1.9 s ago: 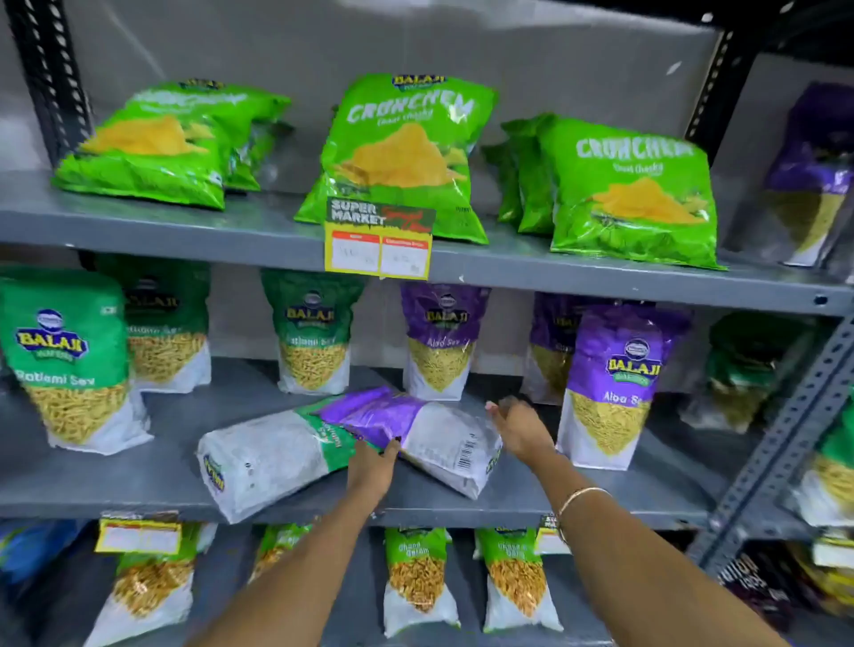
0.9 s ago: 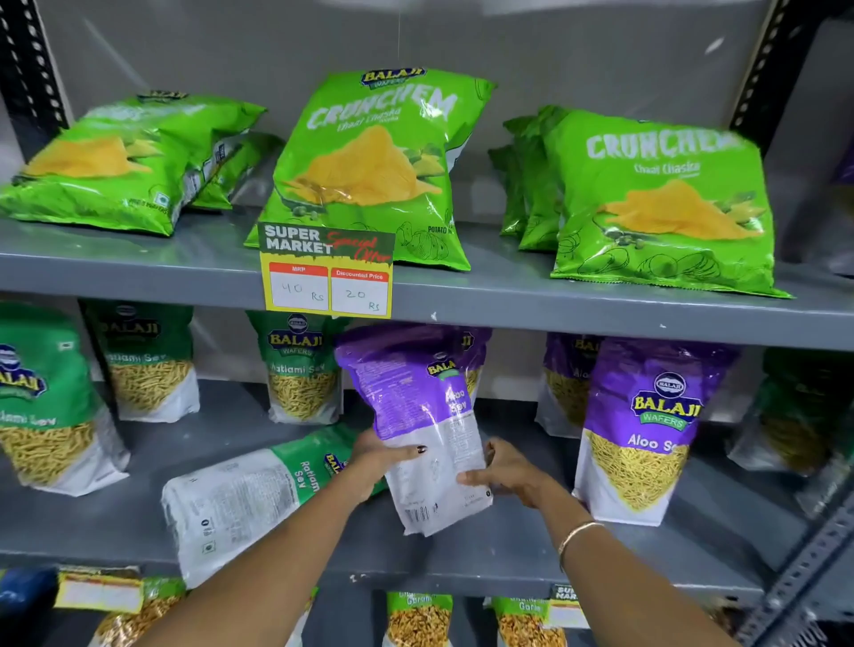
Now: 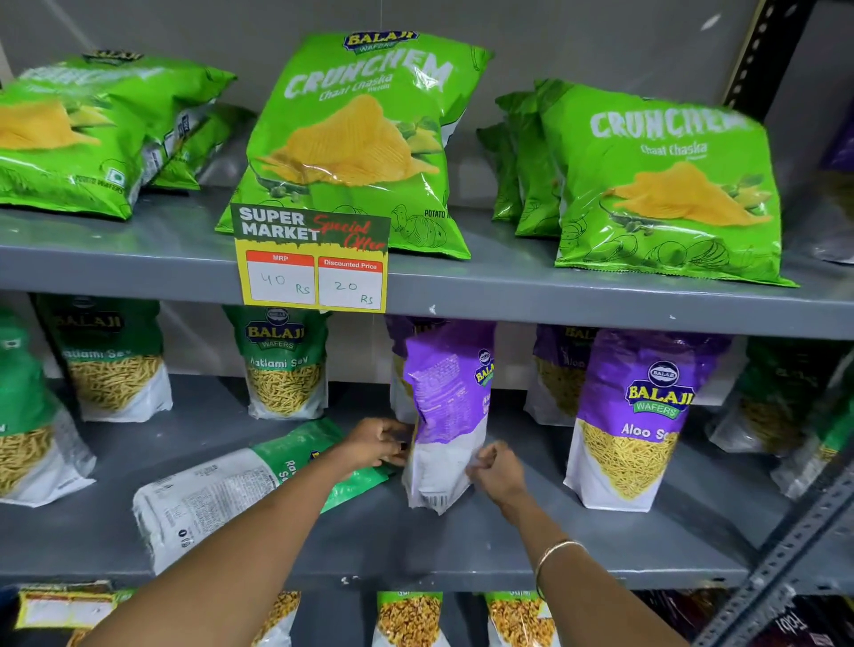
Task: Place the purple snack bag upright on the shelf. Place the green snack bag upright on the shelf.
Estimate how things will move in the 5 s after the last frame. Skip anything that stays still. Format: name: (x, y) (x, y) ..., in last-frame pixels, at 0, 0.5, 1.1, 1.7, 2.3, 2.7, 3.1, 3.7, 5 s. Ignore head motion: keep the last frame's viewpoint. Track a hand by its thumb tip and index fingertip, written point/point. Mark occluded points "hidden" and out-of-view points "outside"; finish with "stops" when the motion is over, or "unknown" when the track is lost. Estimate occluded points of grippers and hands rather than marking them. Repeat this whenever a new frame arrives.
green Ratlami Sev snack bag: (240, 491) (240, 491) (240, 491) (273, 491) (243, 505) (251, 444) (251, 403) (232, 406) (252, 400)
left hand: (395, 457)/(409, 437) (427, 470)/(418, 428) (425, 451)/(407, 427) (312, 441)/(297, 425) (201, 482)/(198, 497) (195, 487)/(213, 456) (212, 468)/(211, 418) (179, 450)/(198, 435) (215, 446)/(207, 426)
right hand: (471, 477)/(479, 457) (432, 493)/(464, 454) (466, 475)/(464, 440) (462, 481)/(475, 493) (273, 486)/(274, 511) (263, 431)/(286, 444) (249, 426)/(284, 402) (260, 429)/(274, 426) (274, 458)/(306, 418)

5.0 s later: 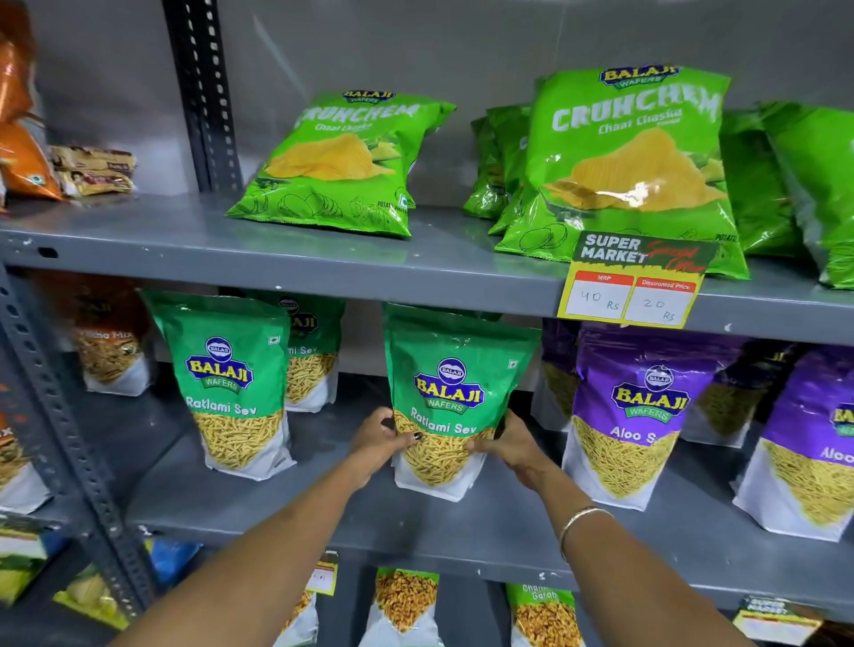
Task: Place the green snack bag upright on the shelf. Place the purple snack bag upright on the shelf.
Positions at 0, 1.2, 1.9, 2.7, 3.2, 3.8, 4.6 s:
green Ratlami Sev snack bag: (448, 400) (446, 400) (446, 400) (446, 400) (448, 421) (443, 440) (420, 439)
green Ratlami Sev snack bag: (227, 384) (256, 396) (248, 419) (207, 425) stops
left hand: (413, 439)/(396, 421) (210, 465)/(207, 438) (188, 495)/(189, 456) (401, 471)/(383, 432) (423, 493)/(395, 469) (418, 511)/(397, 489) (572, 531)/(559, 518)
right hand: (466, 455)/(481, 420) (228, 451)/(269, 428) (215, 479)/(257, 454) (461, 460)/(512, 441) (461, 491)/(474, 455) (459, 509)/(477, 469) (628, 477)/(668, 461)

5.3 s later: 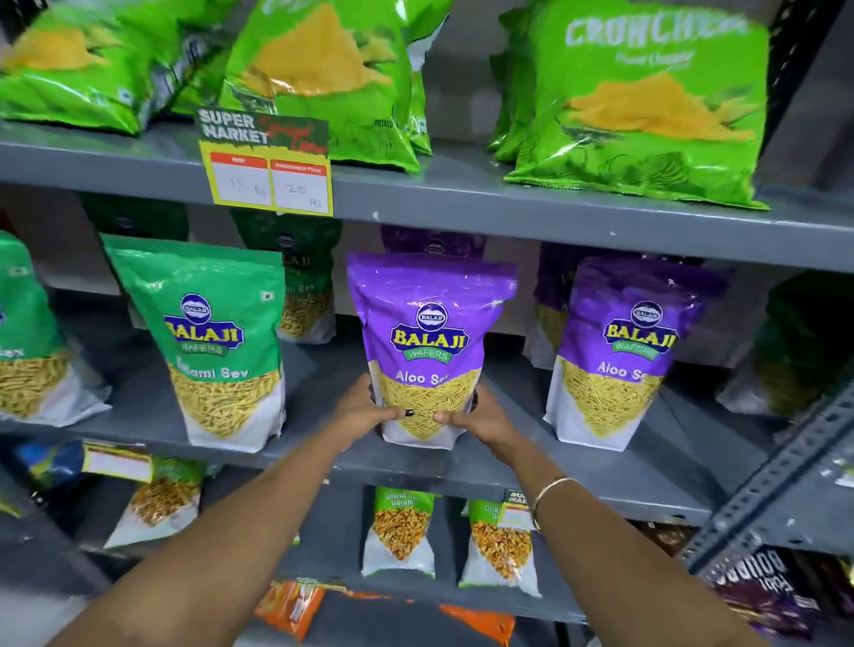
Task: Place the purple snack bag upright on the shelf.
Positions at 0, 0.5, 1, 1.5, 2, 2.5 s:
purple Aloo Sev snack bag: (427, 350) (424, 368) stops
purple Aloo Sev snack bag: (621, 352) (621, 352) (621, 352) (609, 353) (608, 372) (622, 391)
left hand: (413, 417)/(388, 390) (410, 434)/(382, 399) (395, 477)/(368, 478) (572, 418)/(536, 391) (599, 438)/(564, 411) (607, 461)/(572, 430)
right hand: (434, 423)/(450, 390) (433, 441)/(449, 406) (463, 437)/(496, 415) (606, 409)/(624, 404) (637, 438)/(628, 409) (653, 460)/(645, 426)

